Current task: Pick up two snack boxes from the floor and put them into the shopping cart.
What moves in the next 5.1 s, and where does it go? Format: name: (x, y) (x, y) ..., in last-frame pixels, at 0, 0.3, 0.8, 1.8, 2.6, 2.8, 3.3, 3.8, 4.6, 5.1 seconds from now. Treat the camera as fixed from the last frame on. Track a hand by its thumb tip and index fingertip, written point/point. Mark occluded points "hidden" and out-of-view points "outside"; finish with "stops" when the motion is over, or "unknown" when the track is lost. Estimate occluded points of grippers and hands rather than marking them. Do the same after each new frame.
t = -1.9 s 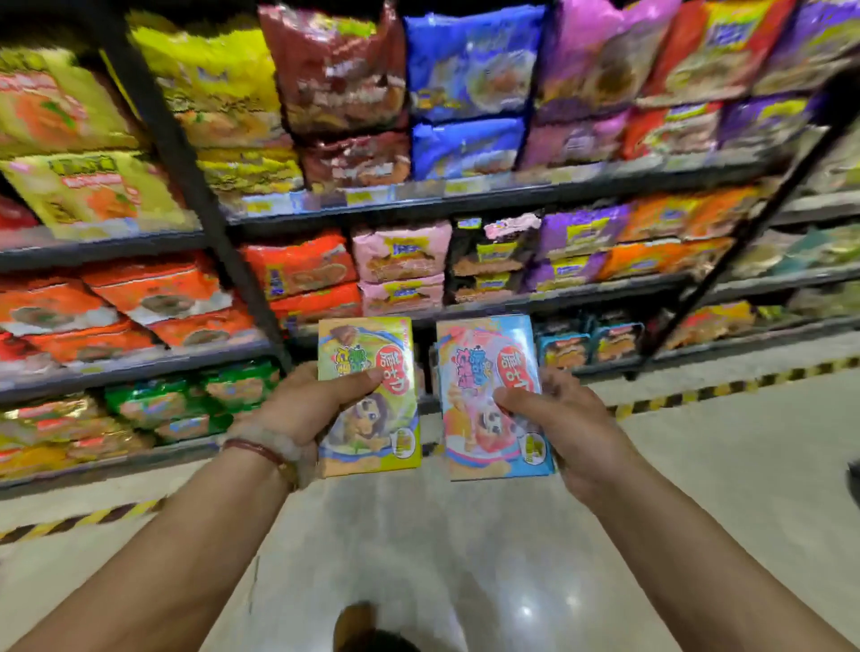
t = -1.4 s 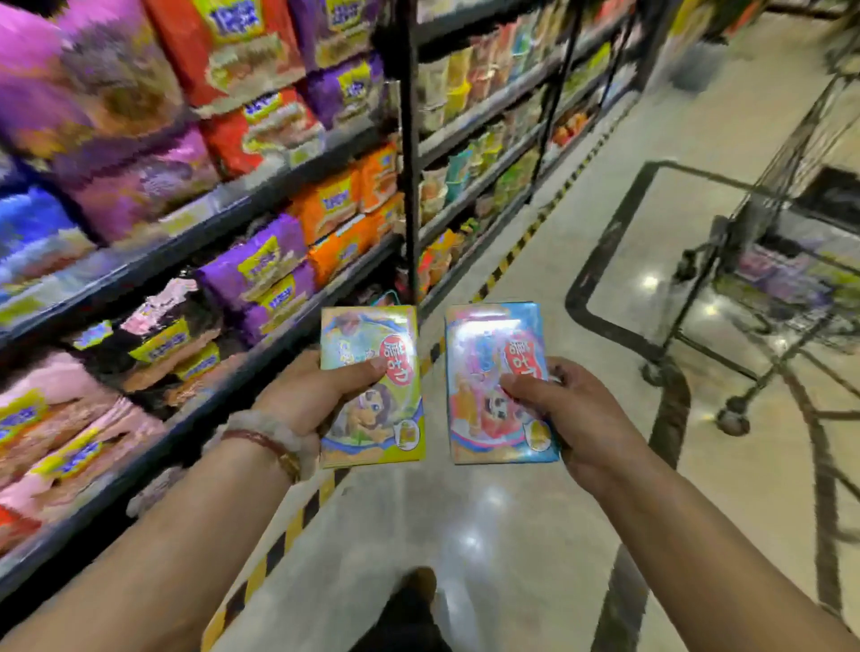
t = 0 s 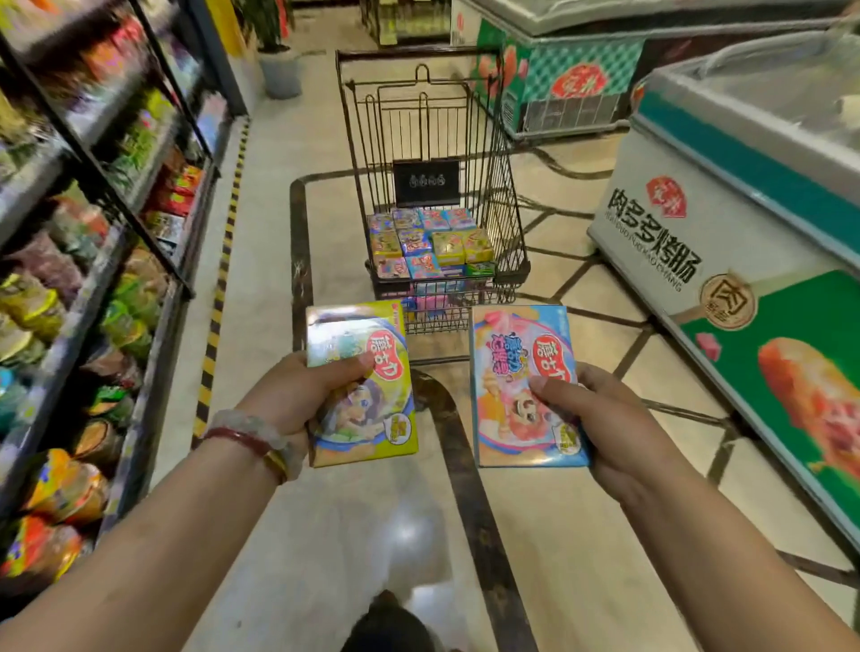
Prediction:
yellow snack box: (361, 383) (377, 271) (363, 182) (391, 196) (378, 205) (377, 205) (368, 161) (351, 75) (351, 75) hidden
light blue and pink snack box: (528, 386) (501, 268) (464, 185) (422, 200) (400, 203) (399, 204) (402, 209) (402, 209) hidden hidden
left hand: (373, 354)/(378, 355) (384, 260)/(387, 266) (371, 180)/(372, 183) (388, 193)/(372, 200) (382, 212)/(379, 206) (381, 213)/(379, 208) (384, 162)/(381, 161) (311, 82)/(288, 74) (308, 91)/(235, 79) (218, 234)/(34, 271)
right hand: (525, 372)/(526, 365) (503, 266)/(504, 272) (457, 179)/(471, 200) (425, 203)/(429, 201) (397, 212)/(398, 215) (397, 213)/(398, 218) (387, 157)/(389, 153) (352, 42)/(353, 42) (343, 77)/(288, 80) (248, 181)/(106, 185)

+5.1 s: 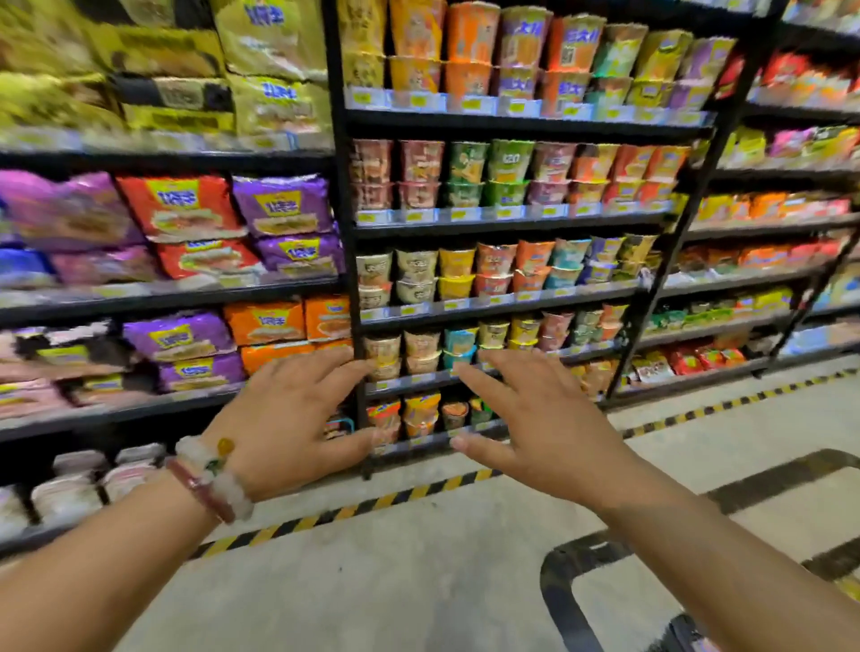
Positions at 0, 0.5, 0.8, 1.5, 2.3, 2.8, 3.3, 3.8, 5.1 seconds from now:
left hand: (390, 435)/(376, 356) outside outside outside unknown
right hand: (464, 432)/(448, 352) outside outside outside outside outside outside outside outside

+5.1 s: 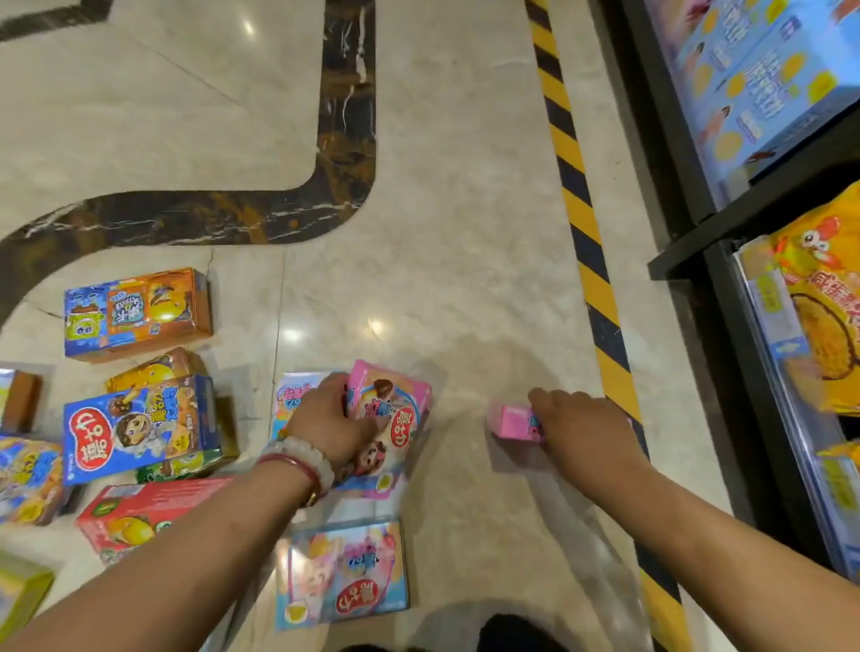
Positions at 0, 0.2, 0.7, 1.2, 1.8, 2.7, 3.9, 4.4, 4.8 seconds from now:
pink and brown snack box: (519, 422) (567, 407) hidden hidden hidden hidden hidden hidden hidden
left hand: (382, 419)/(364, 395) (379, 394)/(361, 356) unknown
right hand: (547, 450)/(552, 417) (573, 423)/(604, 388) unknown

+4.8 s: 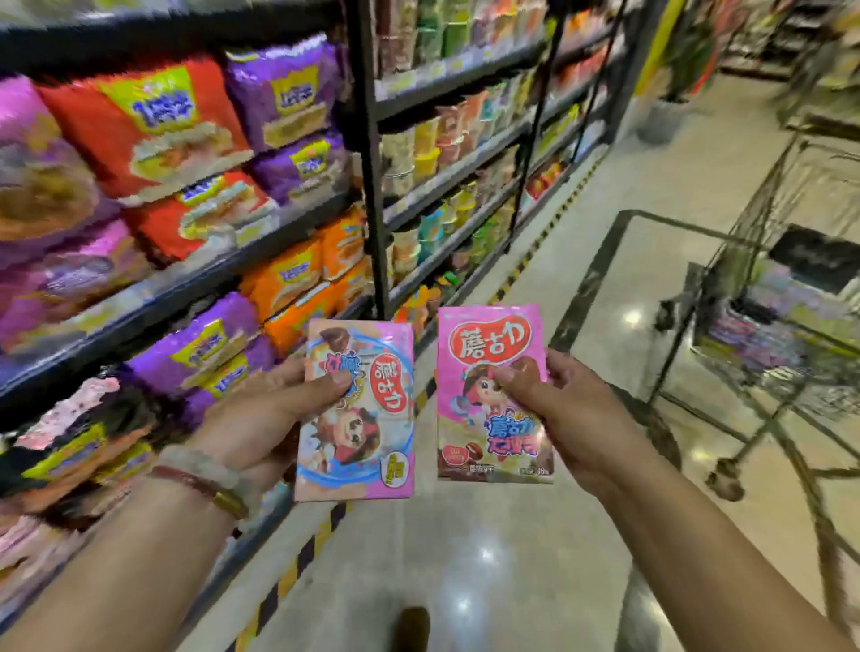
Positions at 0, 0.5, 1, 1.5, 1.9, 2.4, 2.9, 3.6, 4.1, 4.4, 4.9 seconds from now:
pink snack box with blue ring: (356, 410) (595, 281) (774, 250) (824, 238) (832, 219) (822, 245) (762, 279) (741, 279) (751, 276) stops
pink and brown snack box: (493, 393) (713, 313) outside outside outside outside (791, 294) (776, 286) (783, 293) stops
left hand: (374, 374)/(379, 364) (599, 265)/(602, 275) (782, 235)/(767, 250) (830, 232)/(811, 244) (842, 216)/(821, 230) (829, 233)/(809, 242) (761, 268)/(744, 264) (748, 279)/(745, 271) (814, 236)/(800, 235) outside/(838, 148) (844, 96)/(782, 73)
right hand: (503, 368)/(501, 353) (722, 305)/(710, 314) outside outside outside outside (792, 290)/(801, 300) (768, 288)/(764, 292) (806, 257)/(806, 249) (858, 175)/(846, 167) outside/(841, 60)

